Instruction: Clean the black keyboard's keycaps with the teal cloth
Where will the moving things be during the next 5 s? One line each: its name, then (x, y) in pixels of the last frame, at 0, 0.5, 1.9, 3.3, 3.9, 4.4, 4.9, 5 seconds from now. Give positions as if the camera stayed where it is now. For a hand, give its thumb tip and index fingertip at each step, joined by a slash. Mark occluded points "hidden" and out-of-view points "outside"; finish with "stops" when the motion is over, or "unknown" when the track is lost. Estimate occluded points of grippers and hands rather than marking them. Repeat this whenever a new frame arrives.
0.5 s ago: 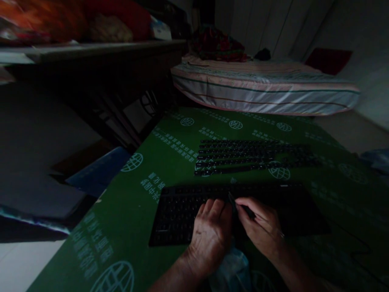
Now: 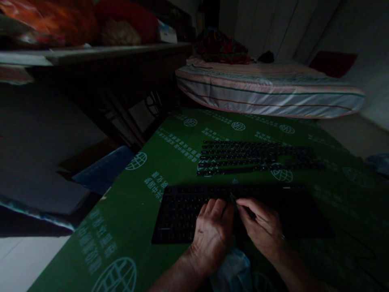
wire keycap puller with black handle: (250, 213) (250, 213) (252, 215) (258, 214) stops
left hand: (227, 215)/(233, 214) (226, 214)/(233, 213) (232, 217)/(237, 214) (233, 215)/(240, 205) stops

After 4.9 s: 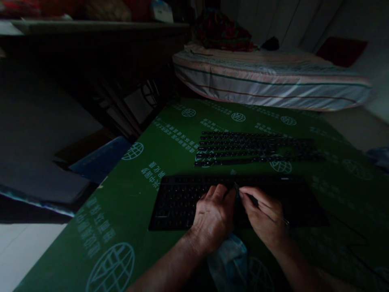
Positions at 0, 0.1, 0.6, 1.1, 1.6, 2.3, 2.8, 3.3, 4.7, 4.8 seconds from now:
wire keycap puller with black handle: (253, 200) (254, 203) (257, 206) (274, 201) (266, 202) (263, 201) stops
left hand: (229, 203)/(235, 198) (230, 204)/(235, 198) (231, 206)/(237, 201) (232, 209)/(241, 203) (235, 207)/(241, 206) (239, 210)/(246, 198) (244, 214)/(247, 199) (236, 208)/(246, 198) (237, 208)/(247, 200) (238, 209)/(248, 203)
right hand: (244, 195)/(239, 196) (244, 197)/(239, 197) (245, 200)/(241, 200) (260, 197)/(257, 197) (252, 198)/(249, 199) (253, 194)/(249, 196) (251, 193)/(246, 193) (251, 194)/(246, 195) stops

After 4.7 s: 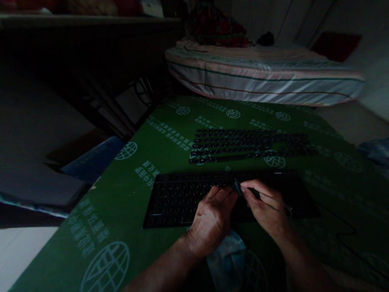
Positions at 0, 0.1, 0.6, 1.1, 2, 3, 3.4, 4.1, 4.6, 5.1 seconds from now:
wire keycap puller with black handle: (255, 193) (256, 193) (255, 192) (255, 194) (256, 193) (248, 185) (252, 183) (252, 182) stops
left hand: (231, 203)/(240, 195) (231, 204)/(241, 198) (230, 204)/(240, 196) (229, 204)/(240, 198) (230, 207)/(240, 202) (227, 208)/(235, 207) (227, 207)/(236, 201) stops
right hand: (244, 188)/(240, 190) (245, 189)/(241, 191) (243, 188)/(240, 188) (242, 193)/(236, 190) (242, 191)/(239, 194) (235, 186)/(233, 188) (235, 184)/(235, 185) (233, 183)/(234, 186) (234, 183)/(235, 186) (236, 182)/(238, 187)

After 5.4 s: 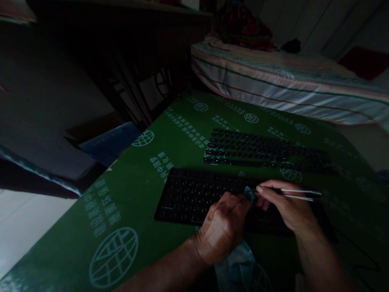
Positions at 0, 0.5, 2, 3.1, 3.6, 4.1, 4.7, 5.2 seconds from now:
wire keycap puller with black handle: (278, 191) (278, 191) (267, 185) (264, 185) (267, 186) (269, 190) (273, 188) (304, 185)
left hand: (241, 213)/(255, 209) (241, 213)/(255, 209) (234, 201)/(244, 201) (238, 205)/(244, 199) stops
right hand: (256, 188)/(255, 193) (256, 186)/(255, 192) (253, 180)/(249, 182) (250, 179)/(246, 182) (253, 182)/(249, 184) (250, 187)/(247, 187) (254, 187)/(250, 186) (286, 177)/(279, 183)

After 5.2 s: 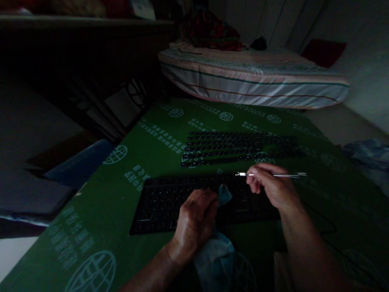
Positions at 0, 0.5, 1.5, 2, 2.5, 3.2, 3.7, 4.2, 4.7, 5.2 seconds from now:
teal cloth: (215, 251) (224, 263) (226, 254) (227, 257) (226, 258) (227, 259) (227, 259) (227, 260) (226, 258) (229, 261)
wire keycap puller with black handle: (267, 174) (269, 178) (249, 183) (246, 183) (247, 185) (247, 184) (247, 184) (248, 185) (247, 183) (250, 184)
left hand: (214, 203)/(220, 198) (227, 218)/(235, 215) (222, 203)/(229, 200) (225, 204)/(230, 201) (221, 205)/(230, 202) (223, 205)/(230, 203) (223, 204)/(230, 200) (224, 205)/(231, 203) (223, 202)/(230, 198) (226, 207)/(234, 206)
right hand: (252, 170)/(249, 176) (252, 179)/(253, 186) (238, 187)/(236, 188) (235, 186)/(232, 187) (236, 188)/(232, 189) (236, 186)/(232, 189) (236, 186)/(233, 189) (236, 187)/(233, 190) (236, 185)/(232, 187) (238, 189)/(235, 191)

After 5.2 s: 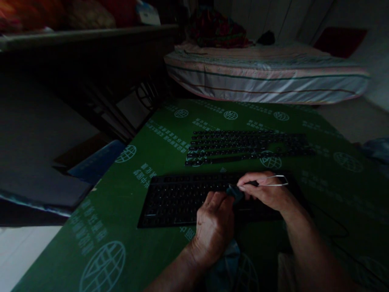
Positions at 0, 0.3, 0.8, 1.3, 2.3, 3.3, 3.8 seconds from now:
wire keycap puller with black handle: (253, 183) (258, 182) (263, 180) (257, 180) stops
left hand: (228, 205)/(236, 205) (232, 206)/(239, 204) (230, 205)/(238, 201) (231, 203)/(239, 196) stops
right hand: (240, 187)/(237, 189) (245, 185)/(242, 187) (250, 184)/(247, 183) (244, 184)/(241, 184) stops

